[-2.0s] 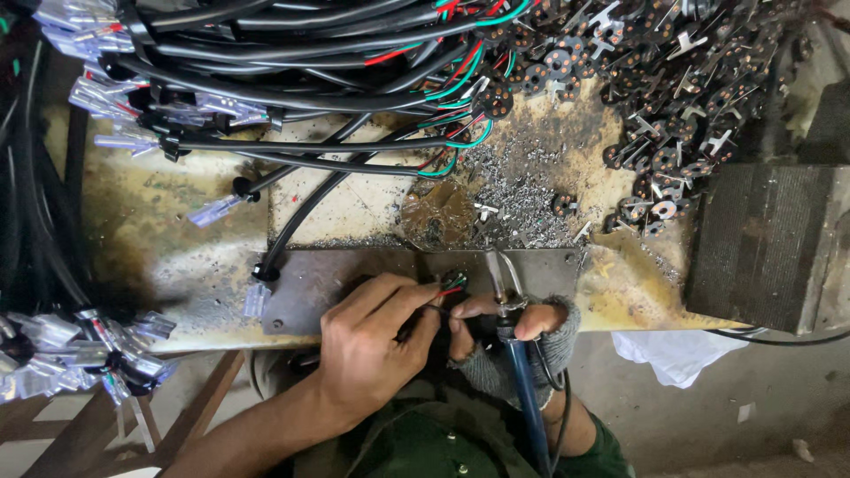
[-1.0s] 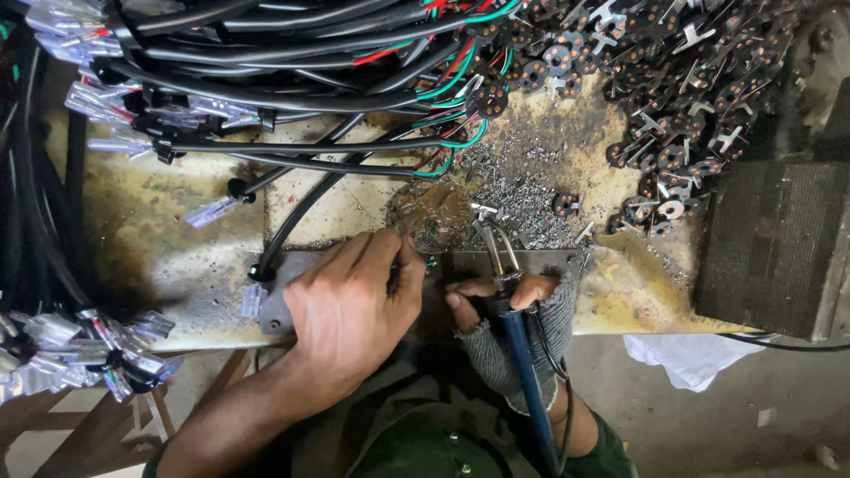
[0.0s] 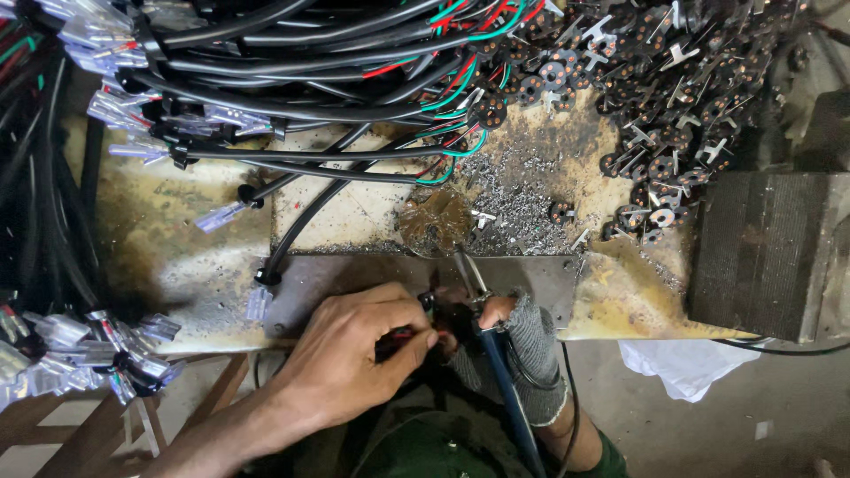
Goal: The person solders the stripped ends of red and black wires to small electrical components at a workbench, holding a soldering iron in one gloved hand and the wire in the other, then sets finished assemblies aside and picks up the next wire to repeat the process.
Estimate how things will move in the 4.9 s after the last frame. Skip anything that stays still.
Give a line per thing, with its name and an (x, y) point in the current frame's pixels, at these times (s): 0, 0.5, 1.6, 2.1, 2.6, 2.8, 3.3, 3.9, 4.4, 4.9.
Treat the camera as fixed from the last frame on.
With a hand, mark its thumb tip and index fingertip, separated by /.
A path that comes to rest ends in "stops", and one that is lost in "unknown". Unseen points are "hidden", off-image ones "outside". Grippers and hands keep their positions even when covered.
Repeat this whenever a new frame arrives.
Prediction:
blue-handled soldering iron: (494, 352) (509, 363) (529, 391) (518, 399) (508, 403) (512, 399) (542, 335) (645, 229) (548, 353) (515, 348)
black cable with clear connectors: (398, 337) (416, 312) (407, 316) (409, 316) (414, 318) (413, 318) (410, 324) (405, 324) (403, 328) (410, 323)
left hand: (426, 338)/(421, 331) (430, 312)/(413, 311) (425, 314)/(404, 316) (425, 314)/(404, 314) (426, 315)/(407, 315) (426, 314)/(408, 315) (425, 317)/(408, 315) (419, 317)/(401, 316) (420, 319)/(401, 321) (425, 317)/(408, 319)
right hand: (496, 315)/(479, 327) (486, 335)/(503, 319) (498, 345)/(500, 350) (495, 351)/(495, 358) (478, 367)/(491, 355) (493, 351)/(497, 341) (502, 322)/(525, 298) (641, 176)/(687, 171) (500, 308)/(555, 290) (471, 318)/(516, 306)

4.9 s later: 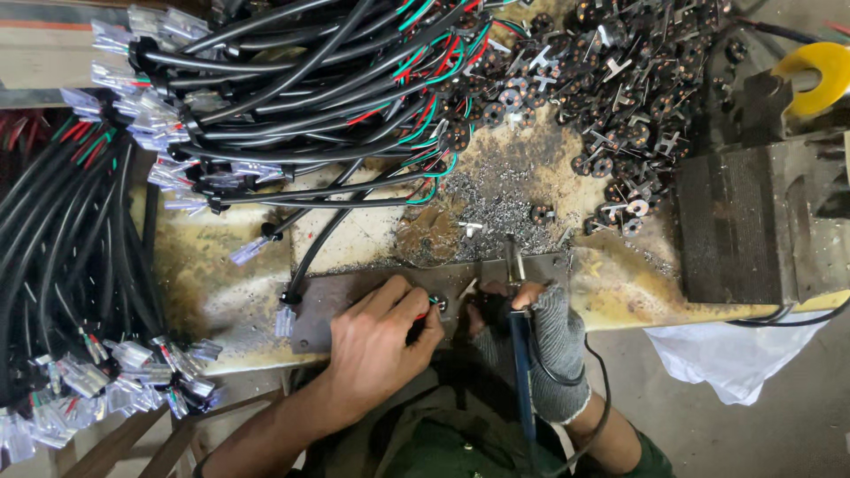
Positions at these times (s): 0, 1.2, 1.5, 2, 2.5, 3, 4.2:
blue-handled soldering iron: (519, 335) (531, 323) (526, 322) (540, 323) (558, 325) (539, 322) (538, 318)
black cable with clear connectors: (420, 319) (307, 117) hidden hidden hidden hidden hidden
black cable with clear connectors: hidden hidden hidden (117, 240) (425, 371) (442, 326) (458, 325)
left hand: (433, 312)/(418, 315) (301, 216)/(231, 203) (160, 312)/(134, 304) (268, 343)/(243, 322) (422, 390)/(408, 382) (454, 322)/(451, 308) (459, 330)/(459, 309)
right hand: (477, 314)/(514, 295) (479, 296)/(529, 286) (475, 290)/(523, 284) (510, 306)/(534, 288) (495, 313)/(546, 290) (480, 309)/(526, 292) (477, 314)/(528, 284)

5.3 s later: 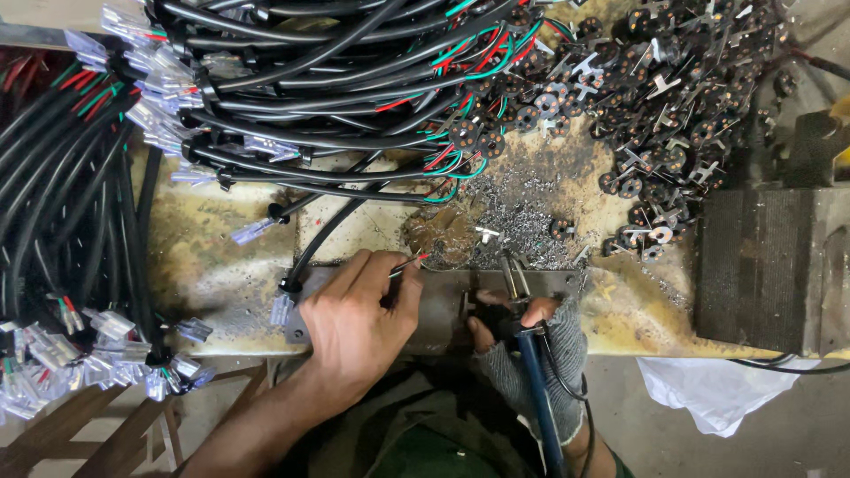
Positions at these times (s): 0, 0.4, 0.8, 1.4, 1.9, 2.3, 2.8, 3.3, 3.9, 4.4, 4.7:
blue-handled soldering iron: (530, 356) (513, 358) (532, 368) (520, 408) (521, 408) (535, 410) (515, 401) (537, 414) (544, 375) (517, 368) (522, 367)
black cable with clear connectors: (396, 272) (415, 323) (421, 330) (426, 328) (425, 325) (425, 324) (426, 326) (427, 323) (429, 323) (430, 324) (414, 327)
small round black switch component: (466, 304) (465, 319) stops
left hand: (409, 267)/(401, 264) (446, 320)/(434, 322) (452, 326)/(443, 321) (450, 327)/(435, 323) (449, 325)/(433, 323) (449, 324)/(433, 320) (449, 326)/(433, 321) (449, 322)/(437, 317) (450, 324)/(434, 319) (459, 337)/(431, 322) (449, 329)/(442, 308)
right hand: (472, 322)/(516, 313) (475, 335)/(497, 316) (490, 340)/(537, 315) (512, 365)/(518, 370) (505, 369)/(504, 375) (516, 367)/(517, 379) (509, 370)/(510, 390) (519, 365)/(513, 380) (495, 358)/(521, 342) (497, 352)/(480, 332) (483, 339)/(510, 328)

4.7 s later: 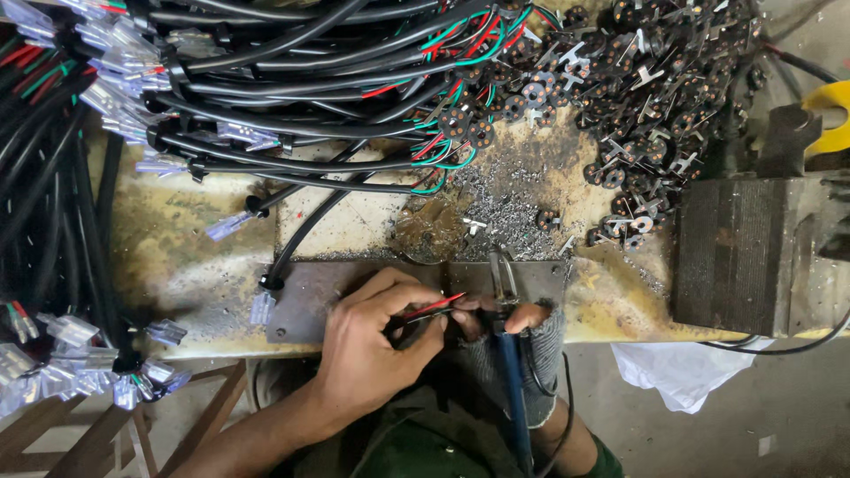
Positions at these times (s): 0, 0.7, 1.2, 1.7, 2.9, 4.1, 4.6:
blue-handled soldering iron: (510, 356) (528, 342) (521, 346) (482, 352) (506, 391) (511, 403) (505, 402)
black cable with clear connectors: (405, 320) (434, 299) (405, 299) (429, 308) (412, 316) stops
small round black switch component: (452, 311) (448, 303) (441, 303) (436, 298) (432, 302) stops
left hand: (440, 320)/(433, 300) (427, 298)/(421, 298) (424, 282)/(414, 286) (427, 313)/(418, 312) (431, 312)/(413, 313) (429, 316)/(408, 313) (429, 319)/(410, 314)
right hand: (471, 329)/(497, 317) (467, 317)/(516, 304) (462, 326)/(508, 312) (472, 313)/(456, 321) (454, 349)/(469, 347) (471, 369)/(475, 372) (481, 360)/(483, 356)

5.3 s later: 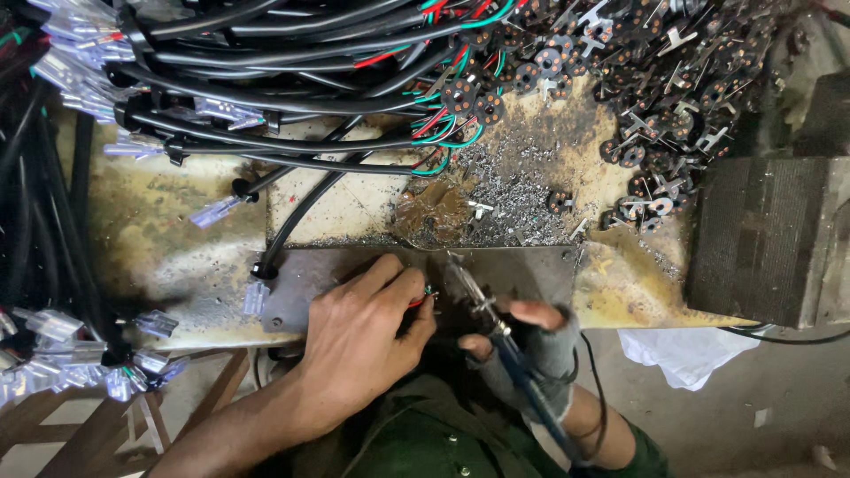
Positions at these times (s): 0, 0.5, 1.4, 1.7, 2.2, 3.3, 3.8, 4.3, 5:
blue-handled soldering iron: (514, 358) (593, 249) (515, 322) (515, 327) (497, 332) (509, 325) (496, 339) (514, 337) (527, 332)
black cable with clear connectors: (412, 305) (412, 306) (426, 307) (425, 310) (420, 295) (317, 76) (318, 6) stops
small round black switch component: (432, 293) (430, 294) (441, 291) (442, 284) (445, 281) hidden hidden hidden hidden
small round black switch component: (559, 200) (552, 214) hidden hidden hidden (447, 281) (441, 275) (435, 282) (435, 282)
left hand: (428, 306)/(410, 302) (426, 306)/(410, 301) (437, 300)/(423, 291) (437, 301)/(423, 292) (434, 298)/(420, 273) (266, 224)/(304, 157) (78, 271)/(52, 282) (1, 295)/outside (405, 359)/(391, 344)
right hand: (474, 343)/(494, 313) (586, 221)/(588, 218) (460, 291)/(508, 278) (463, 286)/(507, 285) (527, 296)/(498, 306) (466, 284)/(508, 285) (481, 308)/(497, 299) (467, 310)/(506, 284) (461, 300)/(516, 283)

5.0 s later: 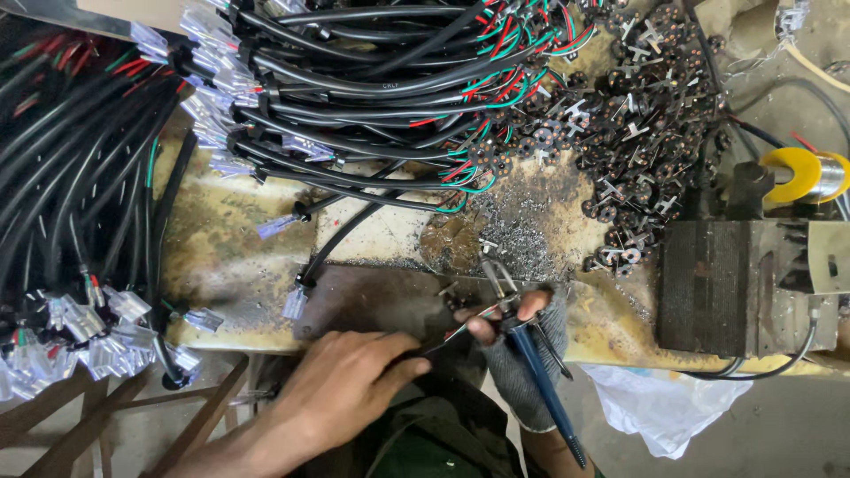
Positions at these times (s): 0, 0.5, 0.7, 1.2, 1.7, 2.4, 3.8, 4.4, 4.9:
blue-handled soldering iron: (529, 351) (539, 348) (536, 351) (538, 350) (540, 352) (521, 358) (511, 409) (522, 406) (518, 414)
black cable with clear connectors: (422, 352) (428, 343) (423, 339) (433, 338) (441, 345) (429, 287) (433, 320) stops
left hand: (427, 364)/(414, 354) (462, 334)/(458, 319) (460, 325)/(455, 321) (459, 332)/(448, 344) (473, 344)/(465, 341) (433, 290)/(428, 283) (452, 319)/(441, 312) stops
right hand: (473, 322)/(520, 309) (474, 322)/(528, 307) (478, 320)/(524, 309) (478, 323)/(529, 312) (498, 328)/(532, 314) (470, 327)/(516, 320) (482, 370)/(496, 363) (499, 362)/(511, 353) (500, 360)/(505, 374)

